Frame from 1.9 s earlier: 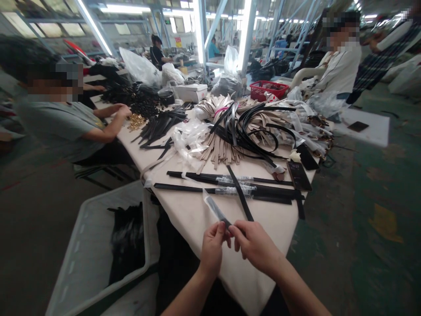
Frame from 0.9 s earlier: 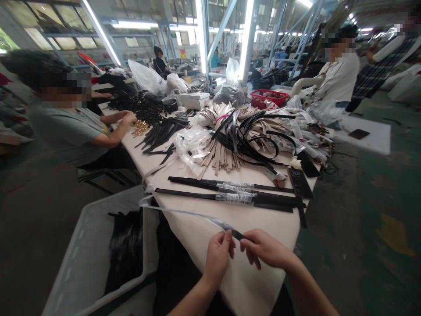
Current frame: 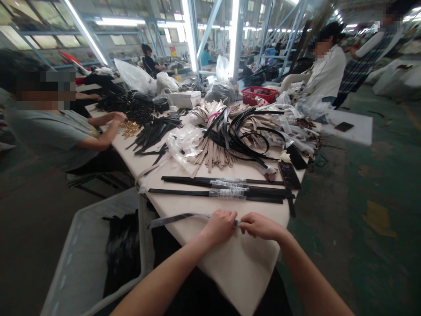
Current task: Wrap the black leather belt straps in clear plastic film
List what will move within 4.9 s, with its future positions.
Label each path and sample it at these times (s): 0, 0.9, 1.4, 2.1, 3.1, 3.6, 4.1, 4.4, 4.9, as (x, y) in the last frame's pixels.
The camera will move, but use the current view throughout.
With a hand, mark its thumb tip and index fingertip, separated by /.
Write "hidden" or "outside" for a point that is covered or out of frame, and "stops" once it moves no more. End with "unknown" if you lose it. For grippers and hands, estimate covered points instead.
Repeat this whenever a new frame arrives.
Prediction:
black leather strap: (209, 218) (216, 209) (217, 206) (208, 204) (222, 201) (217, 204) stops
clear plastic sleeve: (192, 215) (233, 204) (238, 204) (221, 206) (237, 200) (231, 199) stops
clear plastic sleeve: hidden hidden hidden hidden hidden hidden (179, 159) (177, 159) (209, 197)
left hand: (232, 225)/(231, 222) (163, 234)/(163, 229) (158, 249)/(161, 248) (129, 213)/(132, 208) (240, 206)/(237, 191) unknown
right hand: (243, 226)/(247, 236) (266, 204)/(267, 207) (176, 249)/(169, 226) (235, 210)/(232, 203) (269, 199)/(266, 187) unknown

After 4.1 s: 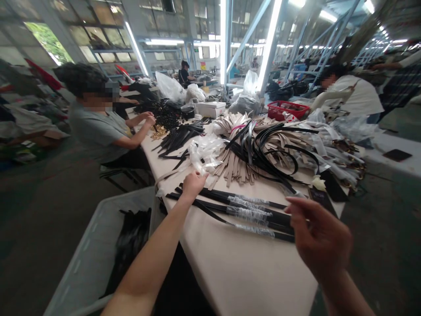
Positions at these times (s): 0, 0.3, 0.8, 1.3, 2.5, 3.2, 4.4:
black leather strap: hidden hidden hidden hidden hidden (251, 148) (248, 197)
clear plastic sleeve: (203, 169) (200, 168) (231, 217) (244, 222) (224, 210) (216, 211) (220, 214)
left hand: (206, 173)/(201, 175) (203, 175)/(203, 176) (224, 222)/(231, 218) (218, 214)/(222, 207) (249, 245)/(251, 248) (234, 229)/(235, 230) (238, 234)/(239, 242)
right hand: (282, 212)/(278, 205) (254, 219)/(251, 216) (241, 214)/(239, 210) (272, 228)/(272, 225) (252, 240)/(248, 246) (253, 156)/(254, 156) (239, 243)/(246, 239)

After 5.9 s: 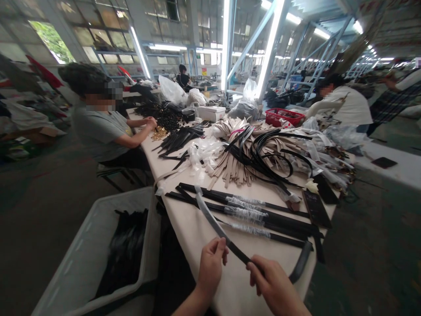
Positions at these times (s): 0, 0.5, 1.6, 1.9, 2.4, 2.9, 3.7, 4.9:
black leather strap: (247, 260) (242, 251) (222, 229) (225, 235) (249, 245) (240, 242) (229, 222) (237, 224)
clear plastic sleeve: (204, 207) (209, 213) (194, 213) (201, 225) (207, 232) (251, 243) (258, 230) (251, 230)
left hand: (227, 241)/(230, 256) (243, 254)/(243, 271) (249, 248)/(250, 242) (251, 251)/(252, 246) (243, 254)/(245, 242) (172, 222)/(170, 228) (162, 198)/(159, 204) (202, 181)/(201, 184)
right hand: (246, 262)/(249, 279) (252, 257)/(255, 273) (263, 254)/(263, 264) (262, 256)/(263, 266) (267, 254)/(270, 264) (182, 242)/(185, 222) (283, 238)/(277, 230) (260, 202)/(252, 199)

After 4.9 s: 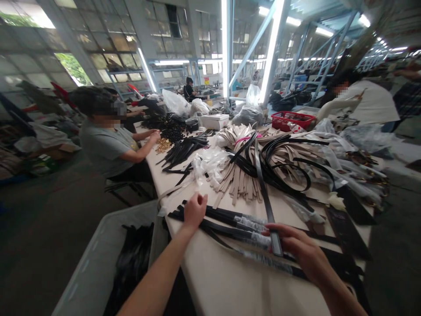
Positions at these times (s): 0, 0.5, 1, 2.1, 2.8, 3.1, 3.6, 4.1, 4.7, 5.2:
black leather strap: (264, 193) hidden hidden (294, 287) outside outside (297, 280) (300, 265) (302, 284) (306, 291)
clear plastic sleeve: (203, 183) (207, 189) (232, 240) (232, 285) (235, 254) (239, 240) (253, 250) (245, 249) (240, 242) (239, 234)
left hand: (207, 201)/(206, 205) (208, 200)/(208, 201) (252, 288)/(249, 297) (197, 224)/(202, 228) (175, 201)/(180, 208) (182, 183)/(181, 192) (227, 233)/(224, 239) (270, 282)/(272, 286) (264, 256)/(262, 255) (239, 255)/(237, 266)

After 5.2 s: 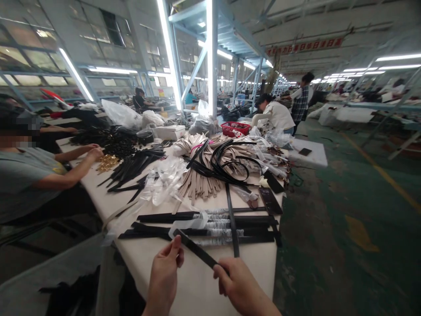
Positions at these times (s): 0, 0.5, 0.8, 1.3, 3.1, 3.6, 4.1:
black leather strap: (236, 246) (241, 253) (230, 276) (214, 277) (216, 259) (223, 262) (192, 265)
clear plastic sleeve: (187, 225) (170, 229) (158, 237) (160, 251) (145, 235) (151, 249) (157, 264)
left hand: (187, 240)/(188, 252) (186, 251)/(190, 268) (172, 255)/(177, 274) (193, 263)/(198, 287) (206, 264)/(211, 257) unknown
right hand: (213, 265)/(213, 281) (206, 264)/(204, 276) (208, 273)/(209, 292) (214, 281)/(217, 302) (244, 270)/(240, 275) (232, 268)/(232, 271) (233, 270)/(231, 275)

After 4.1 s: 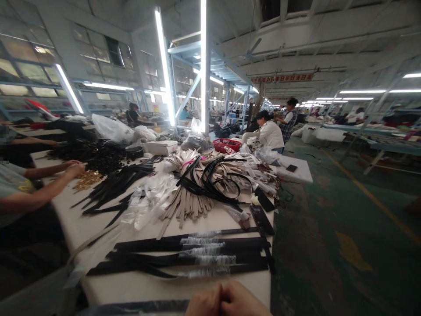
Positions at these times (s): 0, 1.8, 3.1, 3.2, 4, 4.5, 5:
black leather strap: (178, 307) (161, 294) hidden hidden hidden hidden hidden
clear plastic sleeve: (135, 308) (191, 277) hidden hidden hidden hidden hidden
bundle of film-wrapped black straps: (203, 251) (203, 251) (205, 252) (204, 249) outside outside outside
left hand: (212, 305)/(219, 297) outside (163, 276)/(177, 238) (163, 271)/(176, 241) outside outside outside/(46, 310)
right hand: (225, 311)/outside (197, 277)/(200, 274) (244, 273)/(228, 238) (243, 261)/(227, 234) (167, 297)/(160, 307) outside (134, 280)/(133, 275)

